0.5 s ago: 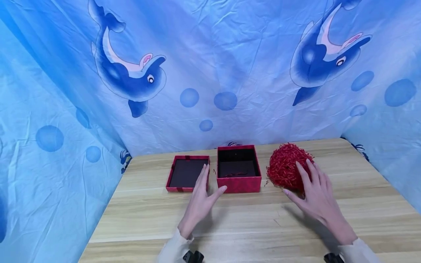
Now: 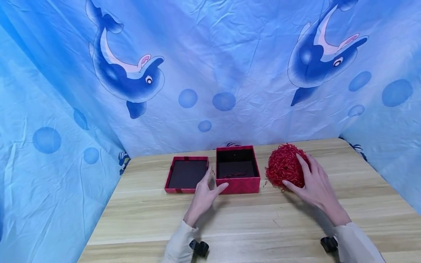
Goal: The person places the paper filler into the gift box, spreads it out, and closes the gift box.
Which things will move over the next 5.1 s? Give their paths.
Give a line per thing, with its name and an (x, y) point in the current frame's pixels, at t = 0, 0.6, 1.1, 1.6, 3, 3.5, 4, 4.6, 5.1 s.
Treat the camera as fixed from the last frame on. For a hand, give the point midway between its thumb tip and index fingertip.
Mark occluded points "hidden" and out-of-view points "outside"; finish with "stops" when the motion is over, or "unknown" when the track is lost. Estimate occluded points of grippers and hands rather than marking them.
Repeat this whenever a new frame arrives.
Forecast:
red shredded paper filler: (287, 166) (285, 167) (284, 166) (286, 164) (273, 152) (260, 151) (246, 153) (236, 157) (232, 159)
right hand: (290, 169) (284, 164) (287, 168) (293, 166) (279, 155) (265, 154) (251, 155) (240, 158) (235, 159)

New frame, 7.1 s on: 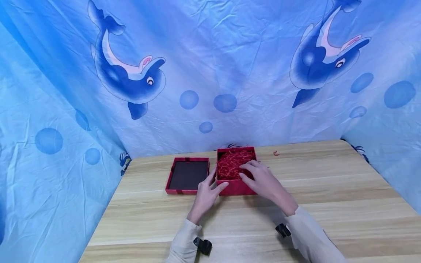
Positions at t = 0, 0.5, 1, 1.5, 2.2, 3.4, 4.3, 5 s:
right hand: (236, 172) (229, 172) (230, 168) (223, 169) (224, 175) (225, 166) (228, 161) (229, 180)

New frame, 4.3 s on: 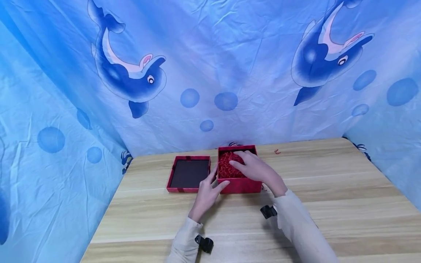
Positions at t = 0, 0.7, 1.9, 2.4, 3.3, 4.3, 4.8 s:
red shredded paper filler: (230, 164) (238, 167) stops
right hand: (229, 159) (230, 179) (264, 183) (263, 188) (262, 168) (230, 172) (223, 162)

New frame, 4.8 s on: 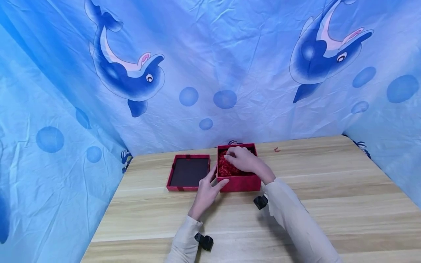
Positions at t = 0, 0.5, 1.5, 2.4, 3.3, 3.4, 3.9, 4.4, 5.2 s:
red shredded paper filler: (229, 167) (232, 162) stops
left hand: (218, 172) (218, 171) (217, 171) (172, 183) (168, 183) (169, 183) (169, 183) (167, 184) (165, 181)
right hand: (222, 160) (218, 161) (244, 181) (211, 199) (200, 185) (200, 184) (198, 181) (198, 180) (197, 178)

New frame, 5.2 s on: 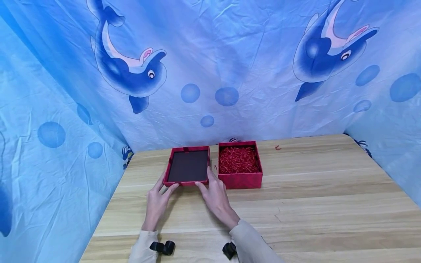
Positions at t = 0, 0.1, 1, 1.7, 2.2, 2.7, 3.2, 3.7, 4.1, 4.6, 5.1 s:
red gift box lid with bow: (188, 166) (188, 166) (189, 160) (207, 155) (220, 151) (231, 150) (237, 151) (237, 151) (237, 144) (238, 138) (239, 139)
left hand: (167, 178) (167, 177) (168, 173) (186, 167) (199, 163) (211, 162) (217, 163) (217, 162) (216, 157) (216, 153) (212, 148)
right hand: (199, 175) (199, 174) (201, 169) (220, 164) (234, 160) (246, 160) (252, 161) (252, 160) (258, 151) (257, 146) (260, 143)

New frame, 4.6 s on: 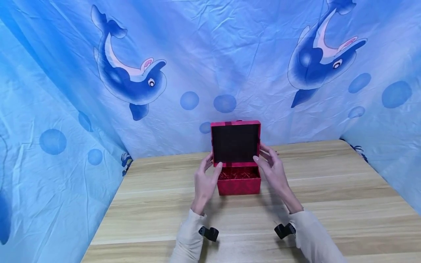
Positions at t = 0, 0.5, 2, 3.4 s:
red gift box lid with bow: (236, 143) (236, 143) (237, 157) (238, 163)
left hand: (214, 158) (210, 153) (215, 166) (215, 173)
right hand: (254, 151) (257, 148) (254, 163) (253, 170)

